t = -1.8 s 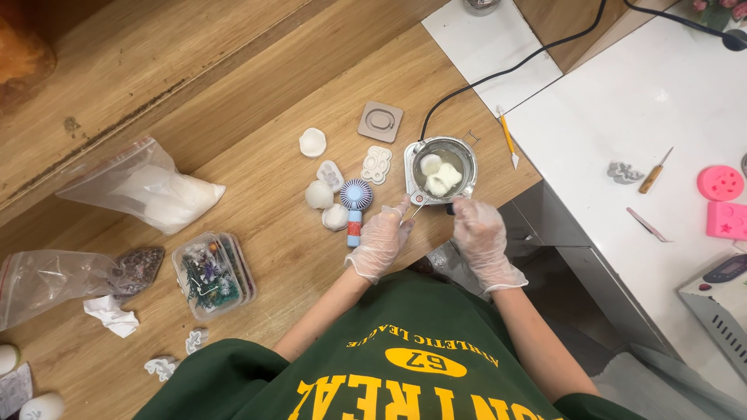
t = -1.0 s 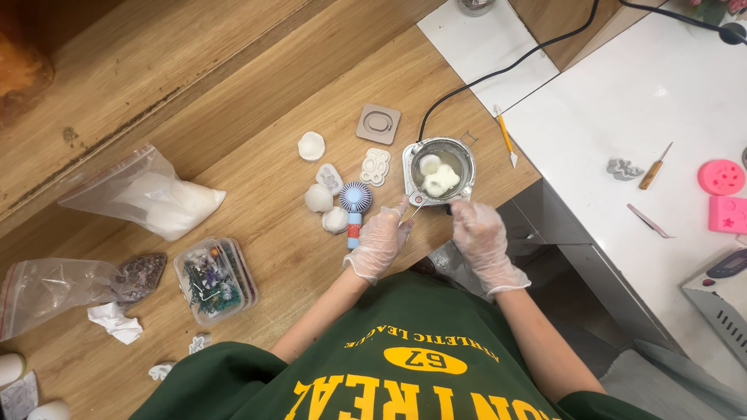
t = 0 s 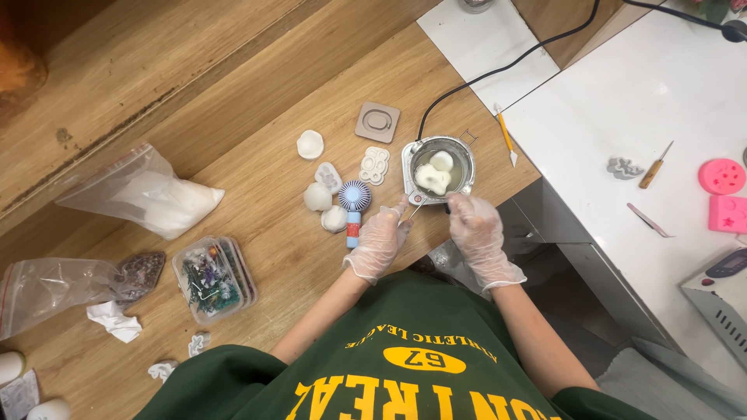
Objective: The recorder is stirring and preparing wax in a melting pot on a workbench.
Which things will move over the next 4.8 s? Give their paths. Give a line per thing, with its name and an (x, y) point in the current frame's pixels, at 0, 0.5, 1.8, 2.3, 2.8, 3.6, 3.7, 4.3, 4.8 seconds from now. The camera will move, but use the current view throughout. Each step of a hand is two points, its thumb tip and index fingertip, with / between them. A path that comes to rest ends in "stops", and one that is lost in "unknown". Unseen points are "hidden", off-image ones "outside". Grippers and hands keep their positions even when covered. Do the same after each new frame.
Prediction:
thin metal stirring spoon: (447, 194) (467, 173) (456, 169) (455, 186) (463, 179) (451, 179) (452, 178) (453, 173) (457, 180)
small round wax piece: (441, 161) (436, 160) (448, 178) (448, 173) (438, 164) (418, 180) stops
left hand: (410, 223)/(404, 197) (410, 224)/(404, 196) (394, 215)/(396, 187) (395, 215)/(396, 189) (396, 218)/(396, 191) stops
right hand: (456, 199)/(455, 195) (489, 169)/(483, 171) (467, 183)/(465, 175) (463, 196)/(457, 188) (481, 192)/(476, 184) (468, 195)/(464, 182) (473, 197)/(467, 182) (475, 187)/(467, 178) (480, 190)/(472, 182)

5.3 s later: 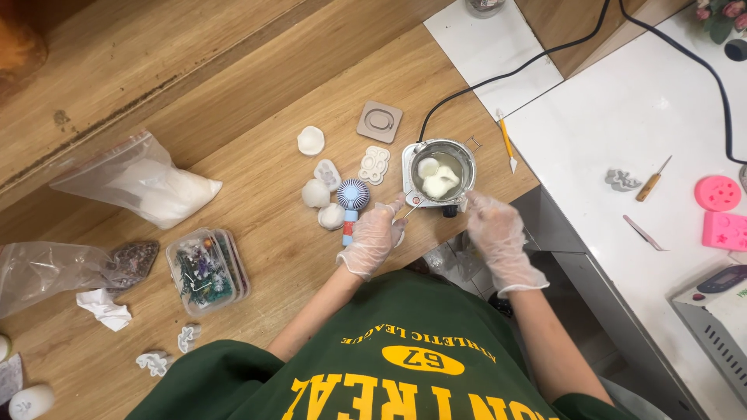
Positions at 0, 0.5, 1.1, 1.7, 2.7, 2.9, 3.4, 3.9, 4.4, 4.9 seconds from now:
thin metal stirring spoon: (459, 189) (451, 203) (462, 208) (448, 211) (456, 203) (456, 203) (454, 200) (458, 200) (461, 200) (465, 198)
large white wax chunk: (440, 183) (440, 183) (439, 203) (439, 210) (438, 206) (439, 205) (439, 203) (443, 204) (442, 202) (440, 198)
small round wax piece: (428, 168) (432, 166) (433, 182) (432, 190) (431, 186) (431, 185) (431, 183) (434, 184) (433, 182) (430, 178)
left hand: (405, 222)/(402, 195) (405, 224)/(402, 196) (408, 233)/(408, 202) (412, 238)/(413, 204) (407, 235)/(407, 203) stops
right hand: (473, 201)/(468, 195) (466, 220)/(464, 209) (478, 235)/(482, 220) (455, 231)/(459, 216) (464, 222)/(467, 207) (465, 221)/(469, 206) (465, 219)/(469, 205) (468, 221)/(472, 206) (474, 219)/(477, 204) (483, 220)/(488, 206)

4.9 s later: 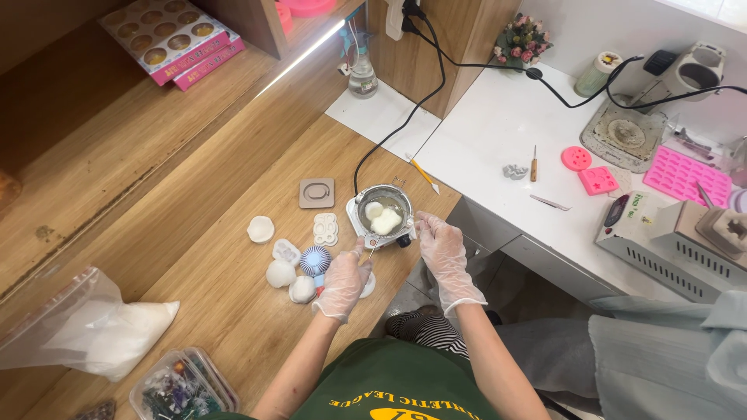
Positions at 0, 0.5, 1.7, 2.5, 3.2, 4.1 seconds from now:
thin metal stirring spoon: (404, 213) (404, 208) (387, 214) (390, 209) (381, 216) (385, 210)
right hand: (423, 222)/(421, 214) (422, 213)/(420, 205) (396, 219)/(390, 216) (395, 207)/(393, 207) (392, 215)/(384, 213) (391, 195)/(393, 200)

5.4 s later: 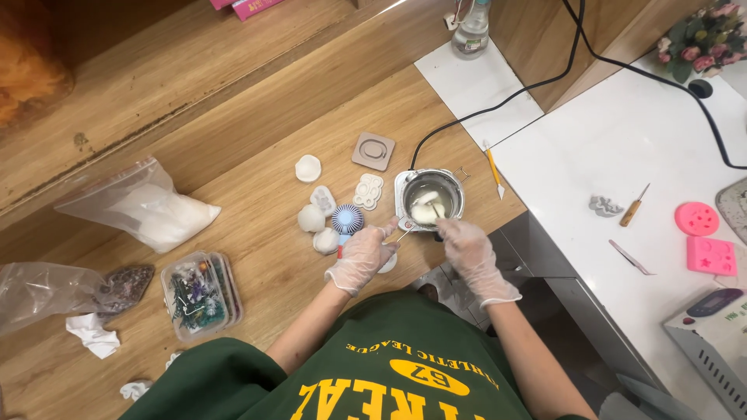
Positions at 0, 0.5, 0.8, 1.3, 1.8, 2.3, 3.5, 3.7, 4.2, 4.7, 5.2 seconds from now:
thin metal stirring spoon: (438, 213) (429, 226) (442, 220) (466, 203) (433, 212) (417, 217) (440, 204) (433, 211) (431, 210) (447, 197) (432, 207)
large white wax chunk: (426, 212) (438, 206) (437, 201) (435, 197) (436, 197) (437, 199) (438, 198) (439, 198) (439, 196) (440, 203) (436, 198)
small round wax piece: (430, 198) (422, 213) (428, 215) (426, 214) (420, 214) stops
right hand: (446, 231)/(440, 223) (440, 245)/(431, 236) (451, 222)/(447, 222) (489, 202)/(480, 204) (446, 217)/(443, 215) (425, 228)/(414, 226) (457, 203)/(452, 202) (444, 215)/(441, 213) (443, 213)/(439, 214) (464, 198)/(458, 199) (442, 212)/(439, 209)

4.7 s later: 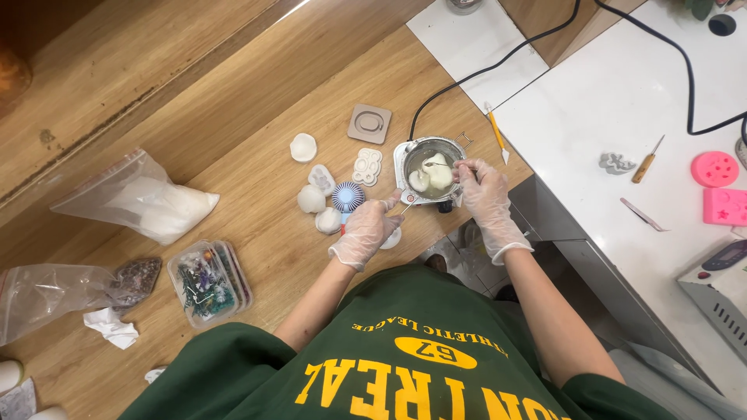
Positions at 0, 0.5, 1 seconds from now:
thin metal stirring spoon: (445, 165) (430, 177) (430, 174)
right hand: (463, 165)/(457, 166) (441, 181)/(438, 179) (440, 177)/(439, 175)

